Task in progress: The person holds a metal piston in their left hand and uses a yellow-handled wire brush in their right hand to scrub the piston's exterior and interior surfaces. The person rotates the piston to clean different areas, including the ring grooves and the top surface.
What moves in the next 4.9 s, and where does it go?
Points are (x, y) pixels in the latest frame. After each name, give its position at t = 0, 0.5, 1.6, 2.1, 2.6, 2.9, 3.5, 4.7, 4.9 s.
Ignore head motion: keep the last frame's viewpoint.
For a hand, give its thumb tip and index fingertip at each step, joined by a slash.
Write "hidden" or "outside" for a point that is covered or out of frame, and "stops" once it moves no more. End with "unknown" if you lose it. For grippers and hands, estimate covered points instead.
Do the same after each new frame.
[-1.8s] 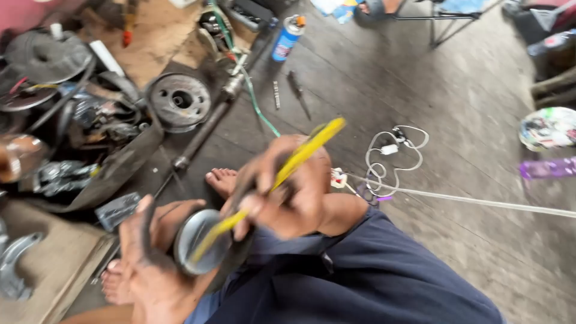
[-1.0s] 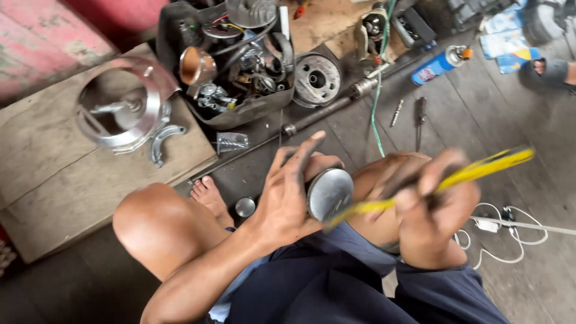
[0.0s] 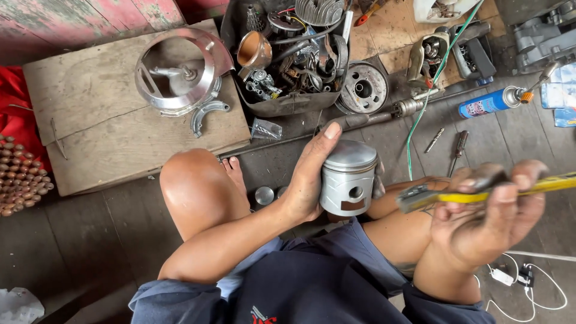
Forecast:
silver metal piston: (347, 178) (354, 195) (348, 192) (345, 191) (347, 189) (350, 190) (338, 164) (342, 173) (341, 171)
yellow-handled wire brush: (491, 193) (457, 200) (460, 198) (491, 188) (454, 205) (454, 204) (483, 176) (484, 210) (484, 211)
left hand: (339, 125)/(373, 168) (345, 153)/(367, 141) (332, 164)/(348, 140) (328, 150)/(354, 138) (335, 147)/(361, 136) (340, 149)/(367, 141) (319, 115)/(339, 129) (335, 128)/(354, 148) (333, 129)/(350, 150)
right hand: (508, 185)/(514, 183) (453, 194)/(461, 195) (466, 189)/(471, 190) (512, 175)/(510, 178) (451, 202)/(453, 208) (439, 210)/(448, 212) (500, 169)/(498, 164) (474, 213)/(496, 208) (468, 212)/(493, 209)

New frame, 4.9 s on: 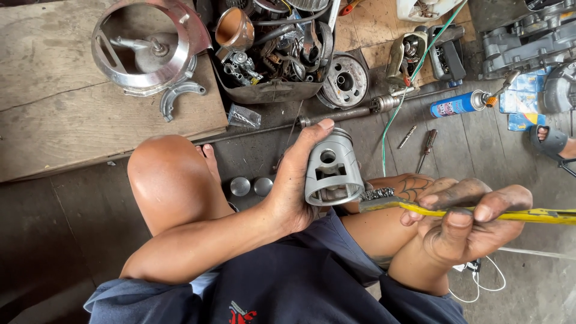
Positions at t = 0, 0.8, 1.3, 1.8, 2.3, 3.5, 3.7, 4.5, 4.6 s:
silver metal piston: (333, 167) (335, 162) (332, 168) (331, 166) (322, 139) (327, 155) (330, 158) (335, 150) (331, 146)
yellow-handled wire brush: (472, 213) (486, 202) (479, 198) (447, 257) (402, 219) (390, 242) (383, 245) (384, 249) (371, 237)
left hand: (328, 123)/(342, 146) (319, 113)/(340, 140) (319, 121)/(347, 138) (322, 122)/(348, 124) (305, 98)/(337, 111) (316, 118)/(343, 118) (321, 119)/(345, 125) (326, 115)/(333, 115) (321, 114)/(327, 114)
right hand: (459, 214)/(480, 211) (500, 199)/(511, 201) (492, 203)/(496, 191) (453, 269)/(479, 268) (375, 205)/(394, 199) (381, 213)/(359, 204) (382, 252)/(381, 241) (372, 237)/(372, 237) (353, 247)/(352, 220)

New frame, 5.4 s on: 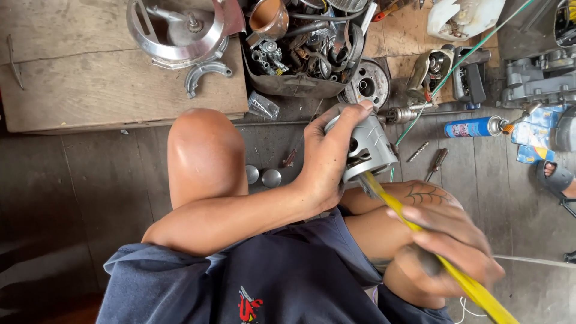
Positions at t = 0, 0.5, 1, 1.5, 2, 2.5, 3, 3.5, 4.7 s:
silver metal piston: (367, 146) (376, 155) (375, 153) (375, 152) (376, 155) (379, 156) (380, 163) (377, 149) (380, 155)
yellow-handled wire brush: (432, 250) (447, 248) (438, 250) (431, 247) (463, 261) (390, 246) (370, 237) (440, 261) (430, 249)
left hand: (365, 105)/(363, 122) (378, 119)/(384, 122) (377, 112)/(379, 123) (376, 111)/(377, 124) (379, 115)/(386, 123) (381, 114)/(396, 120) (387, 125)/(393, 131) (377, 107)/(386, 119) (380, 115)/(386, 126)
right hand: (401, 235)/(422, 232) (421, 254)/(420, 229) (410, 245)/(421, 236) (420, 248)/(422, 237) (472, 281)/(499, 281) (373, 235)/(378, 231) (358, 223)/(369, 221) (433, 269)/(474, 291) (402, 241)/(427, 249)

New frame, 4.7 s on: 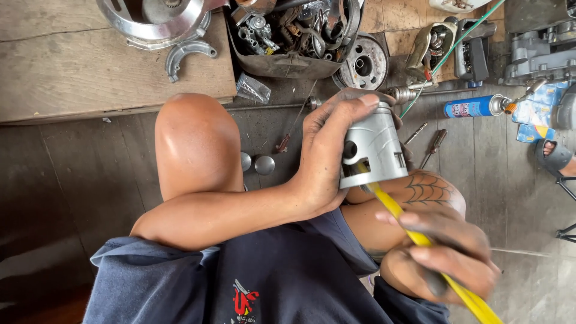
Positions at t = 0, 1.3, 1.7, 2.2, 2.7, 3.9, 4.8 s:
yellow-handled wire brush: (425, 248) (398, 243) (414, 268) (405, 248) (420, 250) (404, 251) (405, 250)
left hand: (371, 101)/(378, 113) (364, 88)/(402, 106) (369, 98)/(406, 115) (360, 94)/(399, 105) (357, 93)/(394, 105) (366, 97)/(397, 117) (374, 106)/(383, 114)
right hand: (395, 238)/(421, 248) (388, 273)/(388, 249) (402, 268)/(416, 268) (394, 234)/(390, 239) (393, 237)/(404, 242) (385, 257)/(384, 231) (386, 251)/(380, 229)

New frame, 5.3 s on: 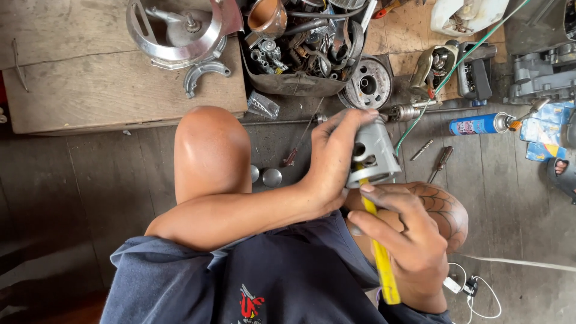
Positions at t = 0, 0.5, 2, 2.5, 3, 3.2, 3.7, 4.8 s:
silver metal piston: (373, 151) (374, 157) (376, 166) (375, 168) (377, 174) (381, 178) (380, 181) (377, 177)
yellow-handled wire brush: (376, 229) (384, 229) (415, 243) (415, 246) (420, 247) (406, 246) (398, 251) (403, 260)
left hand: (370, 112)/(369, 130) (374, 117)/(370, 136) (380, 121)/(375, 144) (377, 124)/(375, 150) (380, 133)/(376, 154) (386, 139)/(382, 164) (387, 145)/(380, 165) (381, 140)/(377, 158)
right hand: (356, 216)/(354, 212) (363, 214)/(361, 209) (401, 240)/(387, 223) (401, 253)/(383, 227) (411, 258)/(394, 234) (379, 235)/(377, 228) (374, 241)/(376, 230) (386, 254)/(379, 240)

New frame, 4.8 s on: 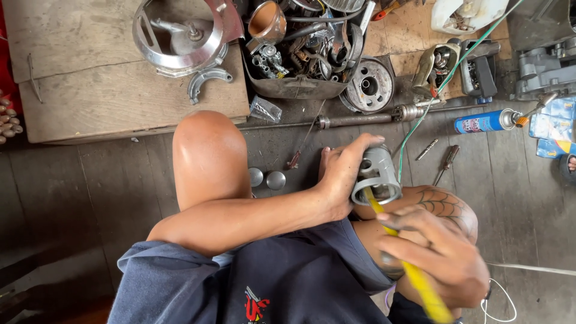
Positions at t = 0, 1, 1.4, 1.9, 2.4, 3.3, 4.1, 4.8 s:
silver metal piston: (376, 175) (374, 170) (374, 166) (375, 165) (373, 162) (372, 150) (373, 160) (375, 161)
yellow-handled wire brush: (403, 257) (391, 248) (421, 251) (417, 253) (395, 254) (365, 232) (388, 240) (374, 231)
left hand: (379, 138)/(376, 156) (377, 134)/(386, 152) (376, 128)/(379, 151) (376, 128)/(381, 150) (377, 125)/(380, 140) (369, 113)/(364, 133) (369, 122)/(367, 140) (374, 123)/(377, 145)
right hand: (387, 251)/(379, 236) (374, 237)/(372, 238) (401, 247)/(397, 246) (422, 261)/(398, 246) (376, 239)/(373, 235) (352, 232)/(347, 219) (374, 234)/(366, 228) (357, 223)/(358, 214)

